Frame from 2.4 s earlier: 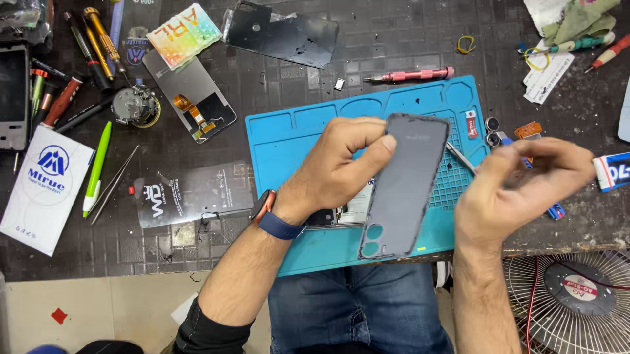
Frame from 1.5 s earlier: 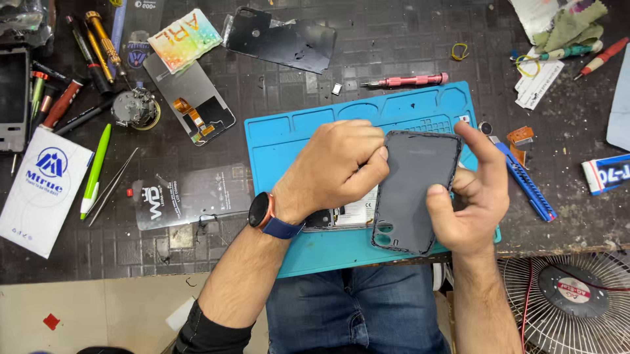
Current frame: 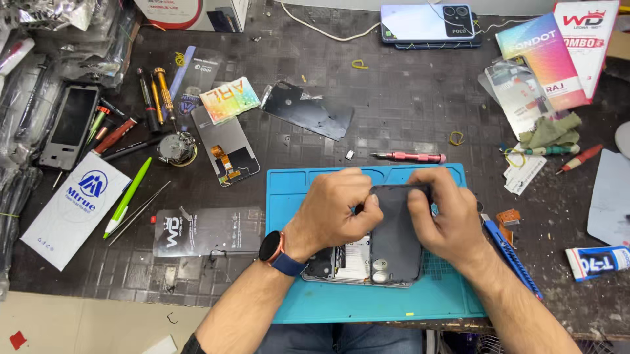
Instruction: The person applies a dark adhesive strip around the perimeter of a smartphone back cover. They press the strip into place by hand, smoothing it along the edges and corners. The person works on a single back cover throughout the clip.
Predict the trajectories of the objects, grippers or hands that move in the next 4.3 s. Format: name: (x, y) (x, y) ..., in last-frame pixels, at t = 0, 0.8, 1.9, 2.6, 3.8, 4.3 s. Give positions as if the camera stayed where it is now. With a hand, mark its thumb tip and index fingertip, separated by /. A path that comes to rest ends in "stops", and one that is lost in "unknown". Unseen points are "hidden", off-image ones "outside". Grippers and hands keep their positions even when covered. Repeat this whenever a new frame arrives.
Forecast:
dark gray smartphone back cover: (398, 234) (371, 234) (375, 243) (367, 253) (363, 262) (360, 262)
left hand: (374, 198)/(351, 206) (352, 190)/(337, 200) (370, 204)/(344, 213) (372, 216)/(344, 217) stops
right hand: (413, 186)/(414, 177) (422, 188)/(415, 188) (420, 194)/(415, 188) (411, 213)/(408, 202) (407, 224)/(407, 216) (403, 222)/(404, 214)

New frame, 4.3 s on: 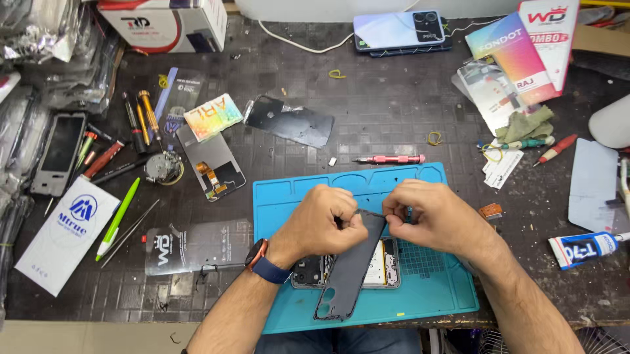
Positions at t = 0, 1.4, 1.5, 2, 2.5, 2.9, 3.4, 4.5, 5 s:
left hand: (357, 223)/(331, 223) (357, 222)/(330, 223) (356, 221)/(329, 221) (353, 218)/(327, 222) (352, 218)/(327, 222) (356, 216)/(330, 222) (353, 217)/(328, 222) (347, 211)/(323, 218) (347, 212)/(324, 218)
right hand: (391, 222)/(391, 214) (393, 214)/(393, 206) (393, 213)/(393, 205) (389, 213)/(389, 205) (394, 217)/(394, 210) (395, 217)/(396, 208) (390, 216)/(392, 207) (392, 202)/(392, 194) (385, 212)/(384, 202)

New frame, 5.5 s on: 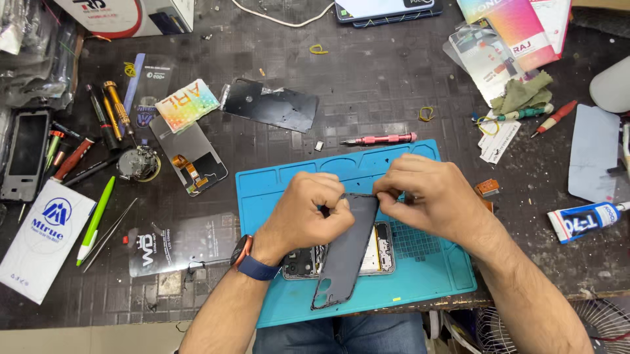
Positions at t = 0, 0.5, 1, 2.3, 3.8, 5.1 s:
dark gray smartphone back cover: (346, 250) (347, 244) (346, 244) (345, 245) (347, 254) (383, 197)
left hand: (344, 208)/(317, 212) (343, 201)/(317, 212) (342, 201)/(318, 211) (344, 201)/(322, 211) (359, 204)/(332, 213) (356, 192)/(352, 194)
right hand: (382, 198)/(382, 191) (386, 191)/(386, 184) (406, 185)/(401, 193) (380, 197)/(381, 189) (381, 187)/(383, 178) (402, 175)/(409, 168)

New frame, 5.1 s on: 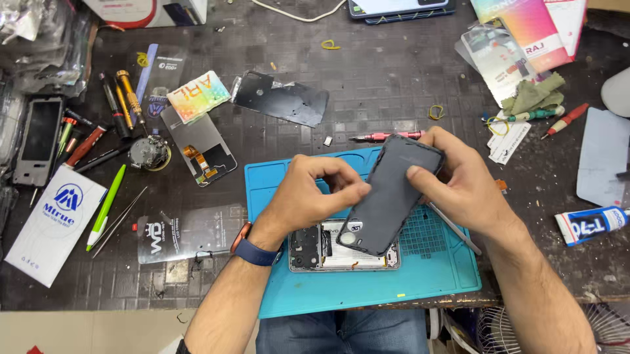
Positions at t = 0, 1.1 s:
dark gray smartphone back cover: (390, 195) (377, 172)
left hand: (363, 188)/(359, 190) (346, 174)/(344, 181)
right hand: (409, 173)/(417, 167) (405, 194)/(404, 191)

